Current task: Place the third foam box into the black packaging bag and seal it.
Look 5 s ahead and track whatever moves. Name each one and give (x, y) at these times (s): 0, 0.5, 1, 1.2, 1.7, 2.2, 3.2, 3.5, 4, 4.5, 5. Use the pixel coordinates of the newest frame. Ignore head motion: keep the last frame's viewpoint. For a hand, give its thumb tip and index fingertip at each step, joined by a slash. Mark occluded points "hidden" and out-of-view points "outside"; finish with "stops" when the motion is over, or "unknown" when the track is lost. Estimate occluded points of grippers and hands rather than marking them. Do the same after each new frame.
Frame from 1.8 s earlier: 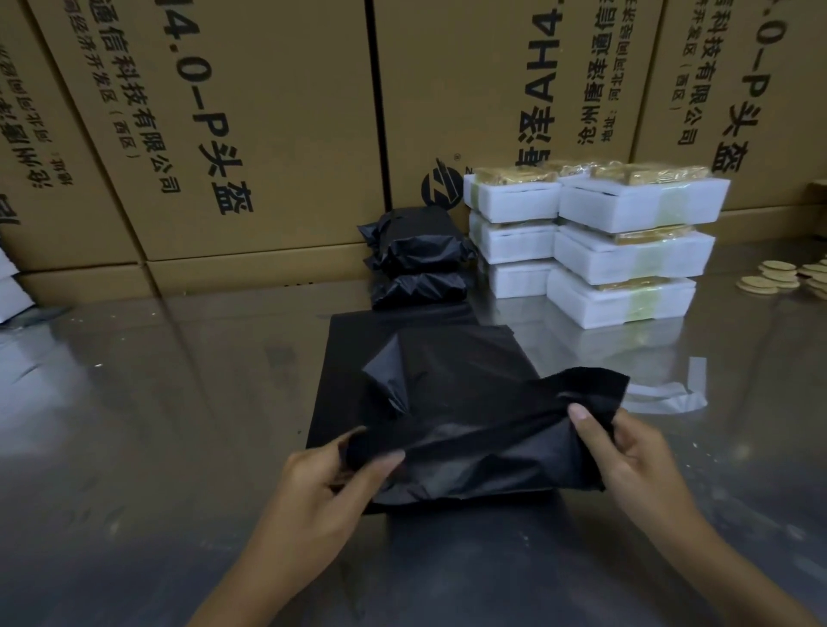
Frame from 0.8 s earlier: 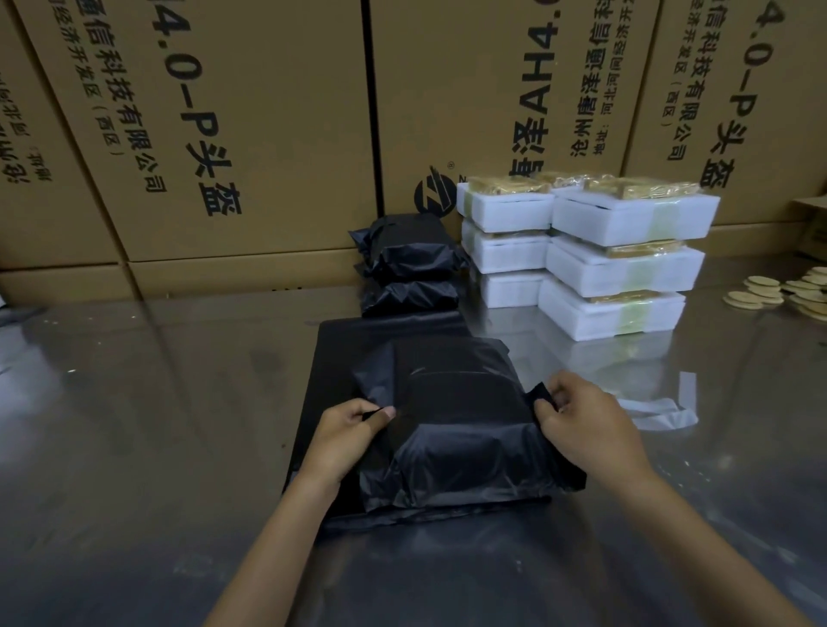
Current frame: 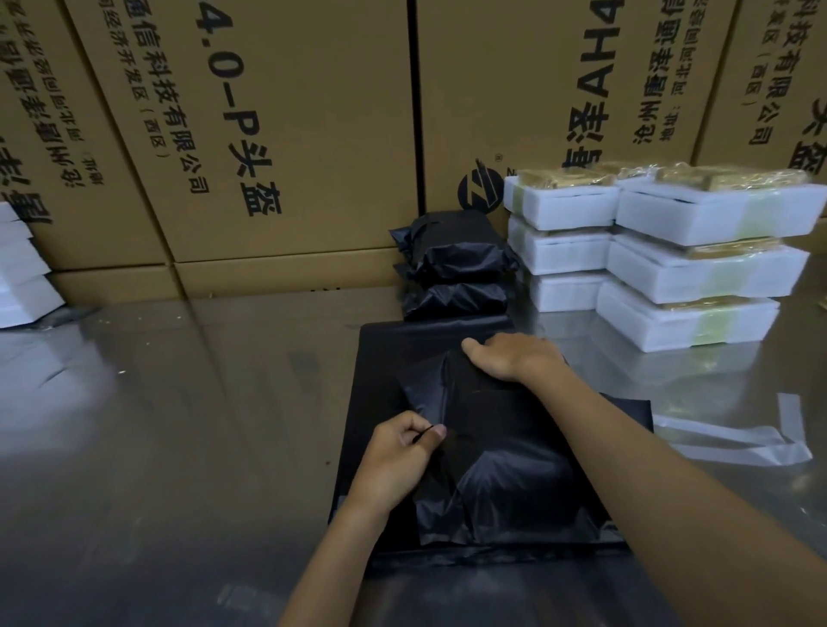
filled black mailer bag: (507, 446) (499, 453) (507, 459) (502, 461) (504, 459) (501, 459) (507, 453) (521, 450) (549, 450) (541, 450) (542, 449)
white adhesive liner strip: hidden hidden hidden hidden hidden hidden (470, 371) (514, 363) (580, 386) (625, 420) (662, 447)
left hand: (440, 424)/(436, 444) (416, 433)/(400, 427) (397, 418)/(389, 404) (398, 417)/(396, 410) (398, 417)/(401, 418) (407, 407)/(392, 416) (430, 430)/(414, 454) (435, 444)/(417, 454) (533, 426)/(541, 395) (573, 391)/(557, 396) (563, 391)/(561, 391)
right hand: (465, 335)/(486, 353) (449, 320)/(447, 323) (404, 399)/(383, 404) (409, 399)/(385, 401) (407, 400)/(400, 399) (407, 389)/(405, 393) (480, 323)/(472, 336) (534, 322)/(527, 324) (591, 320)/(582, 331) (608, 377)/(612, 389) (655, 434)/(671, 432)

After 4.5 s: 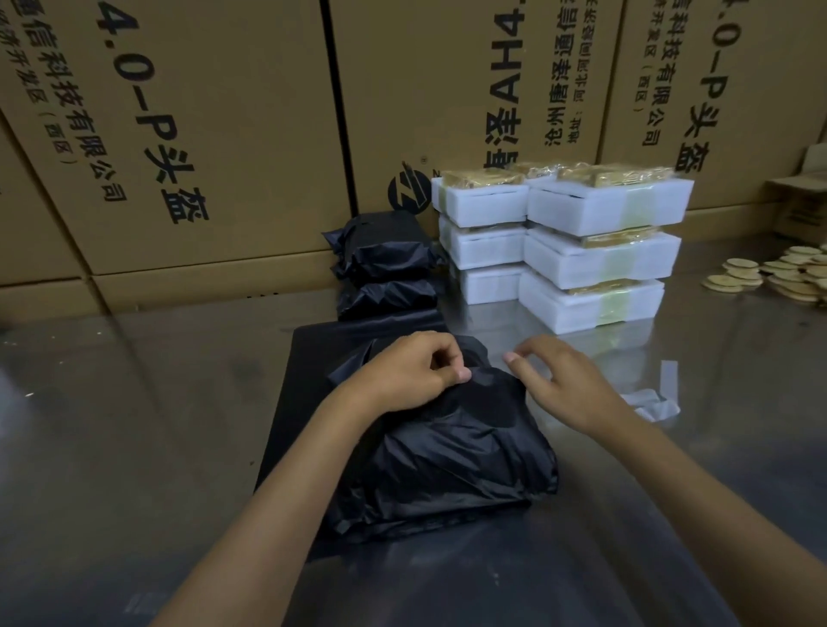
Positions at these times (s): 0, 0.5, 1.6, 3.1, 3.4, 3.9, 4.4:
filled black mailer bag: (446, 427) (450, 425) (451, 429) (432, 430) (426, 431) (418, 334) (384, 172)
white adhesive liner strip: (515, 391) (553, 414) (558, 420) (609, 423) stops
left hand: (472, 370)/(459, 376) (466, 372)/(464, 372) (511, 399)/(493, 345) (420, 380)/(384, 347) (390, 403)/(371, 403) (436, 400)/(371, 291) (381, 205)/(349, 174)
right hand: (507, 356)/(514, 367) (558, 405)/(572, 402) (552, 426)/(557, 426) (465, 393)/(468, 393) (467, 407)/(466, 405) (461, 335)/(463, 341) (414, 197)/(426, 167)

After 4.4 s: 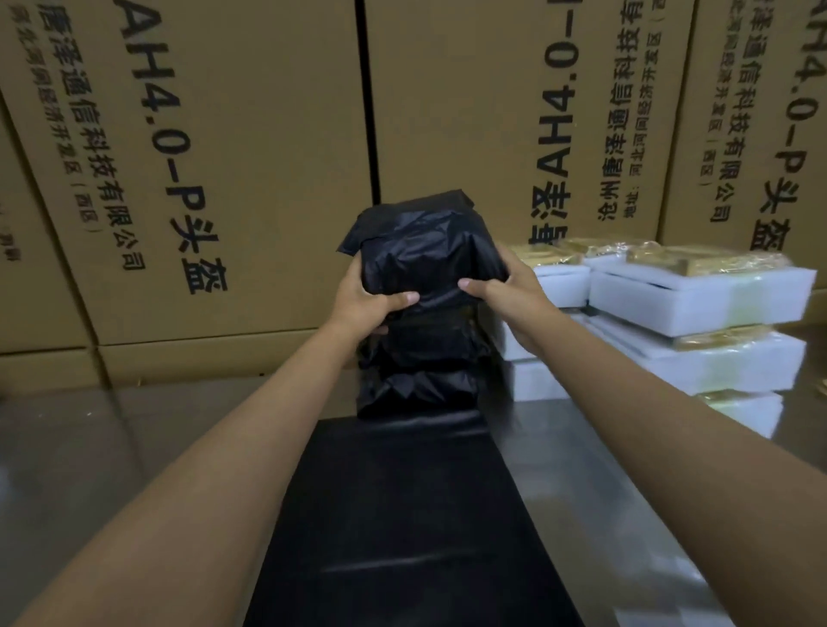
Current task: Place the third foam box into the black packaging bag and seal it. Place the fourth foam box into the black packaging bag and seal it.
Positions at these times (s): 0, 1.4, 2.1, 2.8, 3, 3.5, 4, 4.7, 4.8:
filled black mailer bag: (424, 252) (417, 284) stops
black mailer bag: (407, 530) (407, 530) (407, 530) (407, 530) (407, 530) (401, 582) (404, 584) (376, 620) outside
white foam box with wooden frame: (700, 291) (719, 286) (495, 364) (478, 488) (544, 510) (579, 546) (568, 541) outside outside
left hand: (418, 290)/(381, 252) (531, 436)/(512, 378) (409, 349)/(480, 356) outside/(481, 559) outside outside outside/(333, 572) outside/(372, 527) outside/(377, 531)
right hand: (459, 282)/(473, 246) (674, 329)/(654, 273) (592, 442)/(526, 388) (611, 515)/(530, 471) (709, 551)/(615, 509) (732, 582)/(646, 546) (731, 568)/(631, 527) outside/(655, 624) outside/(649, 614)

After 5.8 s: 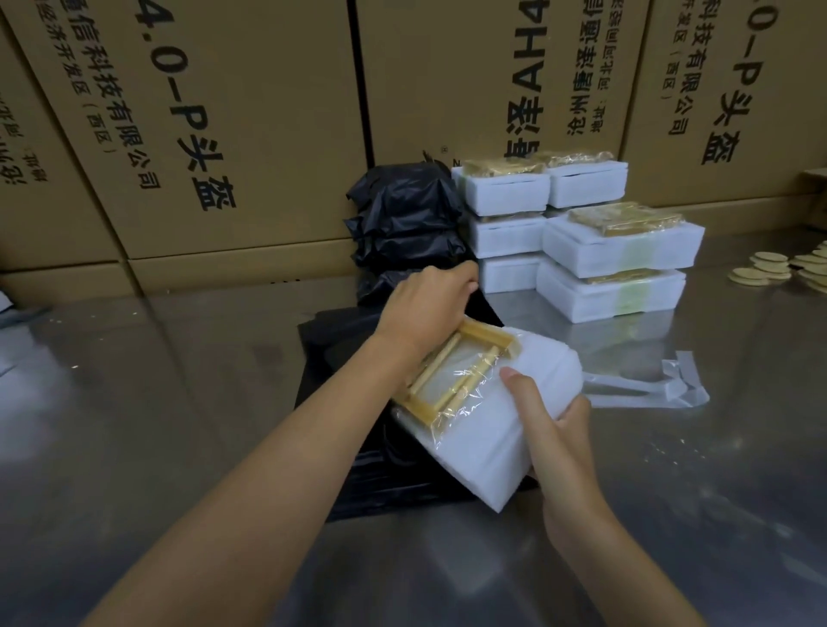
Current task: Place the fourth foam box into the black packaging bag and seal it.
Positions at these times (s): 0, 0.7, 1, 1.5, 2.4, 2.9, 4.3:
black mailer bag: (368, 343) (388, 337) (365, 353) (411, 347) (422, 349) (408, 346) (412, 383)
white foam box with wooden frame: (488, 401) (464, 392) (443, 366) (439, 381) hidden hidden hidden
left hand: (469, 277)/(463, 281) (359, 392)/(351, 369) (369, 409)/(371, 389) (353, 403)/(345, 386) (354, 407)/(363, 347) (319, 406)/(338, 359) (411, 397)/(373, 349)
right hand: (506, 369)/(536, 378) (483, 358)/(486, 380) (438, 333)/(452, 364) (427, 370)/(448, 364) (388, 379)/(398, 380) (450, 388)/(466, 398) (423, 393)/(459, 362)

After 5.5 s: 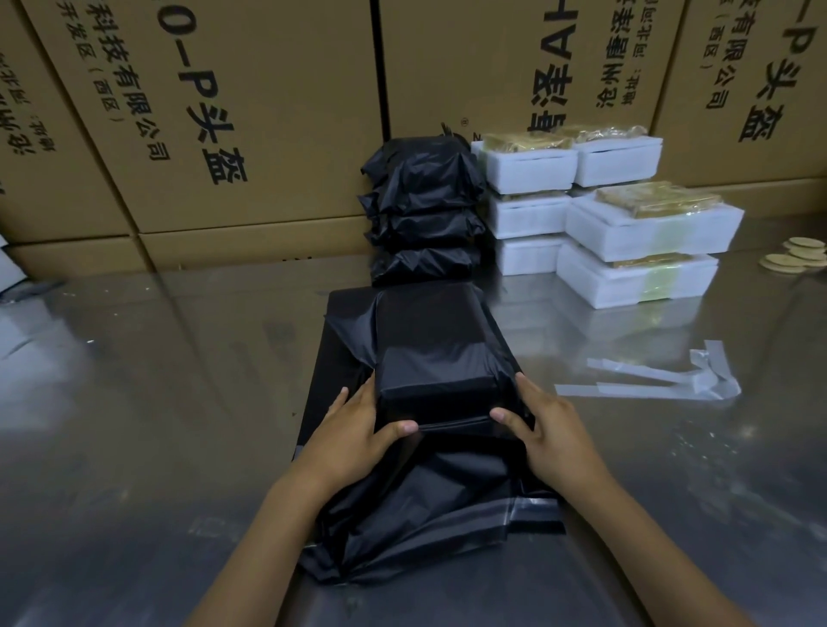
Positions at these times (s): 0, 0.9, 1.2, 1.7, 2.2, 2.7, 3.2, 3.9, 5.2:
black mailer bag: (437, 401) (438, 409) (435, 418) (431, 389) (441, 419) (434, 409) (438, 401) (446, 404) (441, 420)
white adhesive liner strip: (452, 526) (452, 526) (452, 526) (438, 462) hidden hidden hidden hidden hidden
left hand: (416, 415)/(391, 361) (381, 404)/(375, 374) (309, 469)/(356, 443) (352, 460)/(368, 448) (349, 415)/(349, 397) (344, 362)/(357, 366) (355, 368)/(351, 377) (365, 388)/(371, 389) (346, 362)/(326, 345)
right hand: (494, 413)/(505, 379) (498, 411)/(503, 369) (572, 452)/(526, 439) (539, 457)/(531, 450) (570, 428)/(553, 400) (540, 343)/(529, 363) (525, 358)/(528, 377) (520, 363)/(521, 390) (356, 363)/(326, 366)

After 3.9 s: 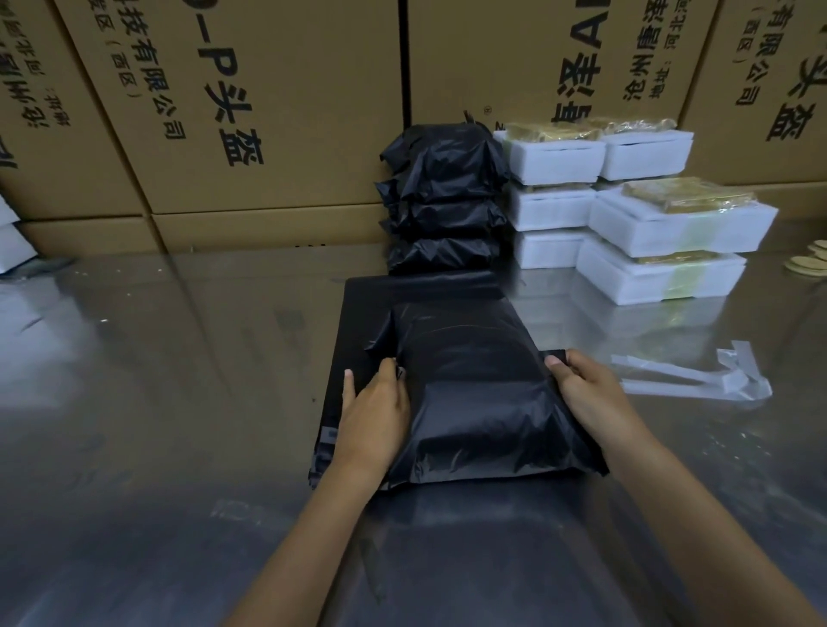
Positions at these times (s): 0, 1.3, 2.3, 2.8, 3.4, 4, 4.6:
black mailer bag: (472, 394) (471, 409) (470, 406) (469, 408) (464, 407) (459, 406) (467, 408)
white adhesive liner strip: hidden hidden hidden hidden hidden (380, 309) (407, 315)
left hand: (389, 375)/(393, 377) (373, 347)/(356, 329) (370, 354)/(366, 360) (368, 355)/(360, 360) (375, 350)/(371, 351) (363, 331)/(363, 340) (388, 377)/(374, 378)
right hand: (549, 356)/(551, 383) (384, 349)/(353, 351) (379, 331)/(364, 345) (379, 345)/(365, 346) (378, 333)/(373, 338) (396, 303)/(389, 307) (418, 292)/(410, 297)

